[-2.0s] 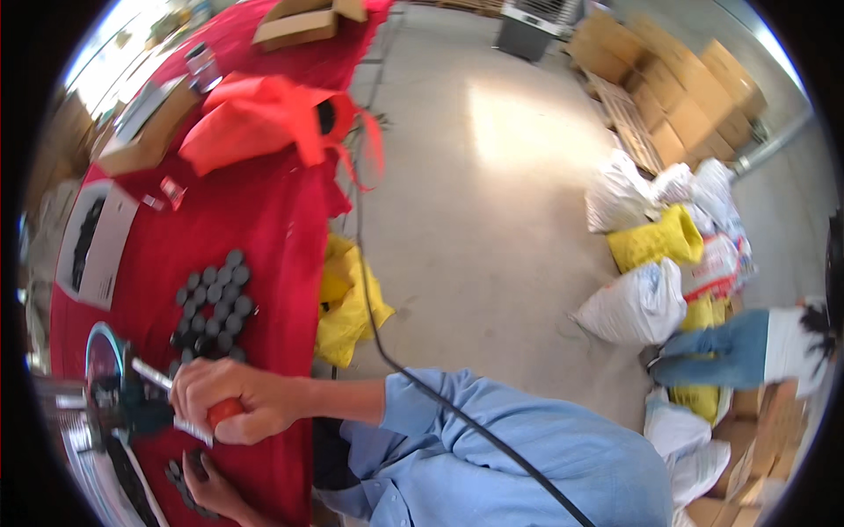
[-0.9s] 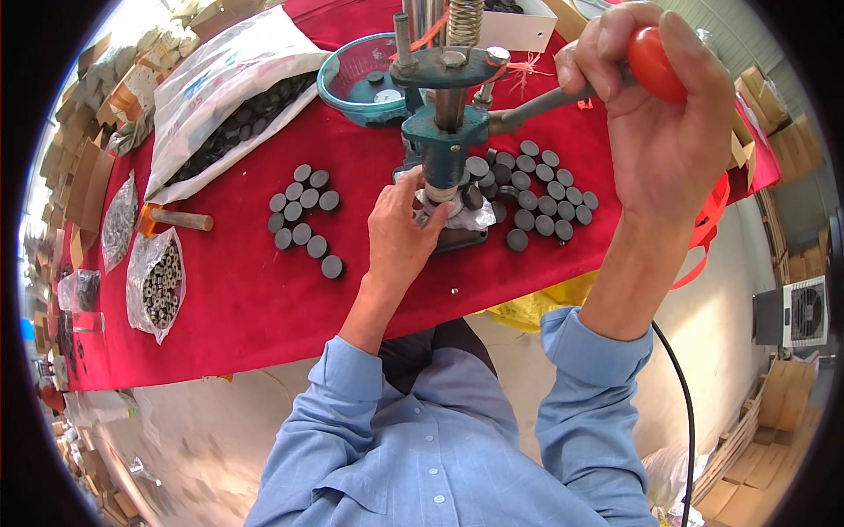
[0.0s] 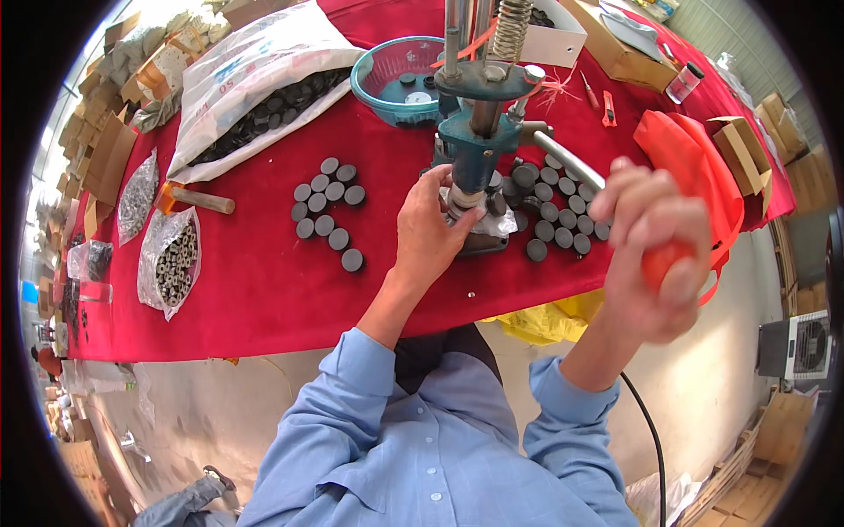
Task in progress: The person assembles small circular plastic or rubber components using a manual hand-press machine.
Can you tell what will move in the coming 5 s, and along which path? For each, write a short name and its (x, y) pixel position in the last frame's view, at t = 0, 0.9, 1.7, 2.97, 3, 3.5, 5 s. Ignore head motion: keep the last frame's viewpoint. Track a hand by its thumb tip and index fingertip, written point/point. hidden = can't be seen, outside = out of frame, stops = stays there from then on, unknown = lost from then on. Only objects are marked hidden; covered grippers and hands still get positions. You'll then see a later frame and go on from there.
metal press lever with red knob: (593, 180) (555, 91) stops
black round disc: (458, 215) (382, 282) (416, 294) (418, 292) (418, 291) (440, 296) (361, 269)
left hand: (474, 210)/(452, 165) (406, 304)/(358, 255) (423, 320)/(415, 274) (420, 317)/(410, 274) (420, 316)/(410, 273) (437, 321)/(435, 278) (367, 277)/(356, 261)
right hand: (692, 284)/(636, 227) (411, 293)/(409, 237) (428, 318)/(433, 278) (454, 297)/(448, 281) (449, 298)/(446, 278) (465, 289)/(446, 278) (493, 201)/(489, 170)

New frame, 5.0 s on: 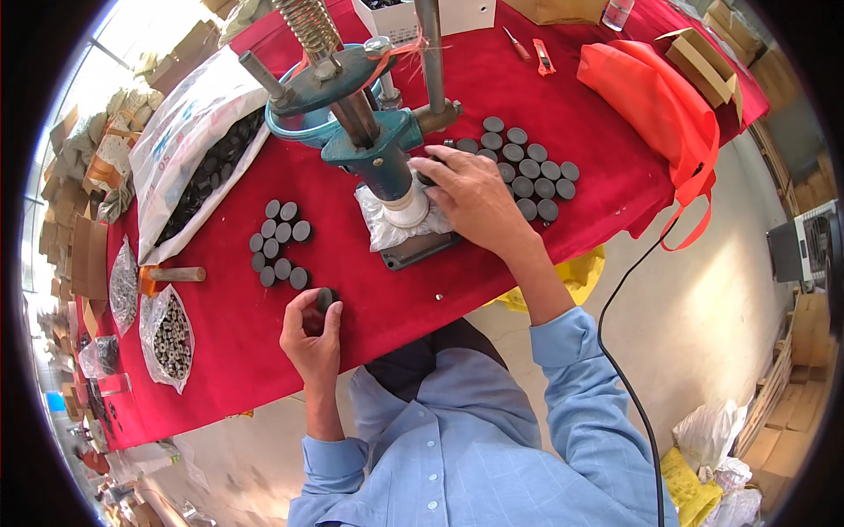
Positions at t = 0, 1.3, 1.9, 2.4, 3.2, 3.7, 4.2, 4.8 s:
black round disc: (326, 300) (336, 278) stops
black round disc: hidden (437, 332) (418, 330) (430, 308) (433, 308) (427, 329) (431, 344) (444, 308)
left hand: (337, 305)/(320, 293) (438, 337)/(422, 317) (410, 335)/(410, 312) (435, 343)/(404, 304) (429, 326)/(425, 296) (425, 339)/(408, 314) (436, 352)/(422, 331) (413, 320)/(399, 296)
right hand: (435, 192)/(420, 162) (441, 329)/(438, 305) (427, 339)/(431, 314) (442, 316)/(443, 296) (437, 324)/(451, 281) (439, 332)/(440, 300) (442, 350)/(443, 328) (443, 322)/(447, 299)

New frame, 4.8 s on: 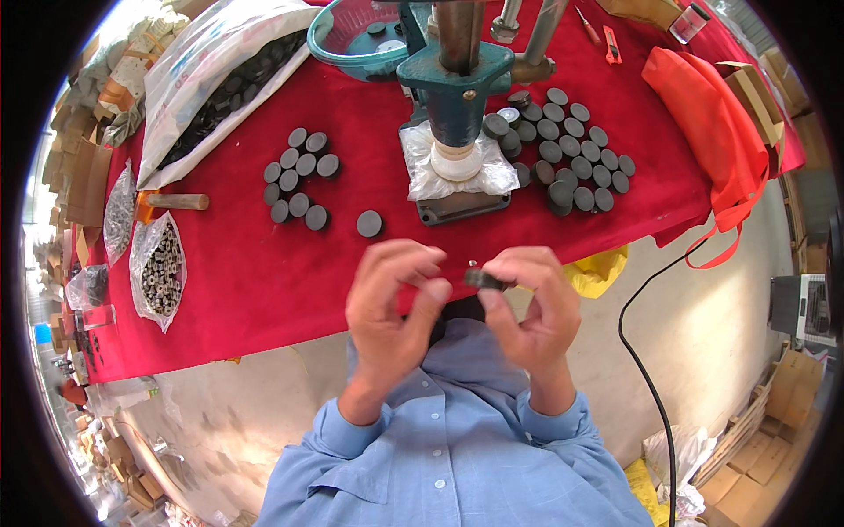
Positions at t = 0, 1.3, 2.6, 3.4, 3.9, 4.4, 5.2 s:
metal press lever with red knob: (549, 17) outside (581, 144) outside outside (613, 108) (614, 23)
black round disc: (369, 223) (444, 168) hidden hidden hidden hidden hidden
black round disc: (316, 217) (316, 217) (322, 223) (361, 198) (441, 167) hidden hidden
black round disc: (327, 165) (327, 165) (327, 165) (327, 165) (327, 165) (367, 162) (443, 161)
left hand: (445, 286)/(435, 257) (469, 168)/(424, 125) (347, 224)/(329, 204) (378, 207)/(363, 187) (462, 165)/(434, 125) (353, 173)/(338, 152) (455, 170)/(430, 129)

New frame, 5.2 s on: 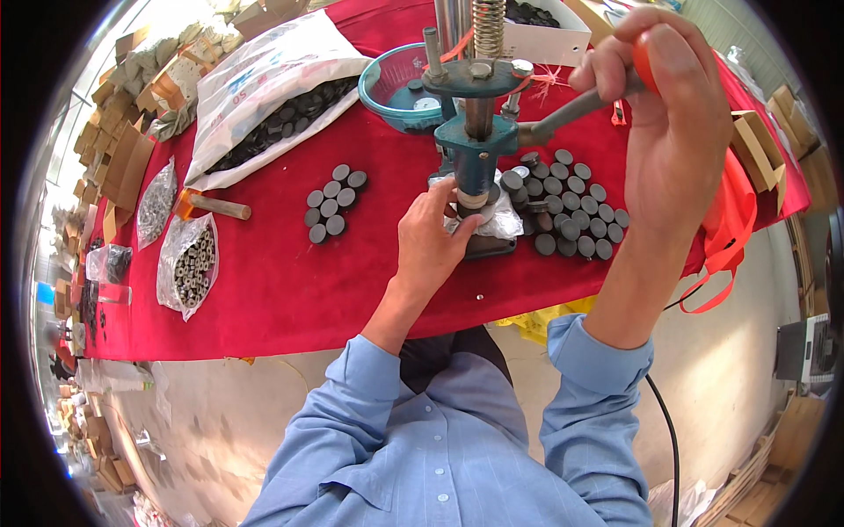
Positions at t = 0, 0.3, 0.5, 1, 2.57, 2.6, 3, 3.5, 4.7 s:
metal press lever with red knob: (587, 103) (596, 141) (582, 187) (581, 197) (547, 79) stops
black round disc: (467, 208) (470, 211) (468, 214) (466, 210) (474, 292) (473, 293) (467, 311) (467, 324) (459, 306)
left hand: (476, 218)/(458, 180) (487, 214)/(461, 174) (481, 216)/(455, 177) (478, 216)/(460, 174) (455, 318)/(446, 277) (457, 317)/(448, 278) (452, 324)/(451, 297) (474, 350)/(488, 321) (455, 314)/(445, 297)
right hand: (670, 43)/(612, 21) (713, 166)/(652, 97) (655, 314)/(641, 241) (641, 327)/(632, 248) (474, 305)/(476, 279) (473, 306)/(475, 280) (469, 322)/(495, 272) (464, 330)/(502, 268) (466, 315)/(471, 301)

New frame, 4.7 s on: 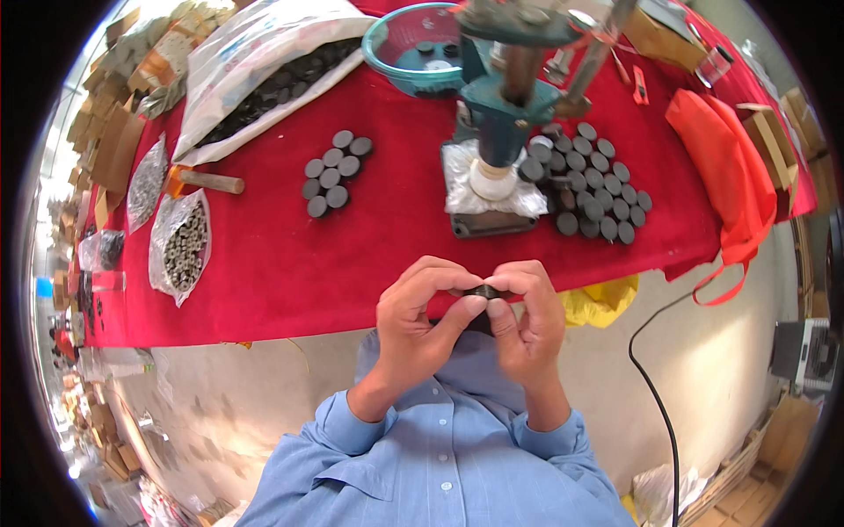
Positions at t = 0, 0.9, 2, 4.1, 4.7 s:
metal press lever with red knob: (600, 46) (600, 46) (671, 153) hidden (611, 9)
black round disc: (485, 291) (581, 218) hidden hidden hidden
black round disc: (316, 207) (441, 194) (491, 182) (428, 236) (410, 241)
left hand: (476, 297)/(467, 279) (457, 206)/(436, 166) (506, 191)/(481, 146) (414, 237)/(419, 215) (363, 220)/(358, 190)
right hand: (488, 299)/(495, 283) (579, 209)/(576, 190) (762, 288)/(730, 234) unknown

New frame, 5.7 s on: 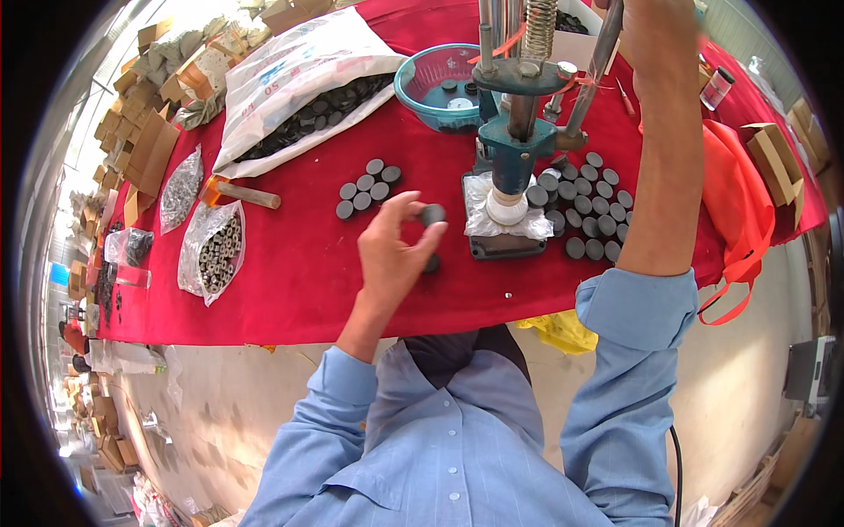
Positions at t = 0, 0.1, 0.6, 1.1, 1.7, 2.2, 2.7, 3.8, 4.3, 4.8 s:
metal press lever with red knob: (601, 55) (617, 57) (618, 72) (611, 200) (626, 150) (620, 78) (625, 182) (627, 133) (600, 206) (627, 106)
black round disc: (433, 215) (487, 213) (504, 207) hidden hidden hidden hidden hidden hidden hidden
black round disc: (344, 209) (344, 209) (344, 209) (344, 206) (409, 216) (501, 208) hidden hidden hidden hidden
black round disc: (361, 200) (361, 200) (361, 200) (361, 200) (361, 200) (361, 200) hidden (501, 207) hidden hidden
black round disc: (380, 191) (380, 191) (380, 191) (380, 191) (380, 191) (380, 191) (380, 191) (380, 191) (397, 200) (503, 205)
left hand: (440, 223)/(421, 195) (486, 223)/(464, 182) (515, 216)/(490, 171) (363, 208)/(354, 195) (415, 224)/(405, 208) (508, 211)/(483, 178) (426, 204)/(419, 189) (514, 215)/(495, 177) (403, 208)/(399, 192) (511, 215)/(491, 177)
right hand: outside outside outside/(629, 3) (662, 326)/(648, 292) (748, 174)/(693, 141) outside/(640, 11) (709, 271)/(678, 234) (728, 106)/(674, 89) (651, 350)/(631, 291) (714, 42)/(654, 44)

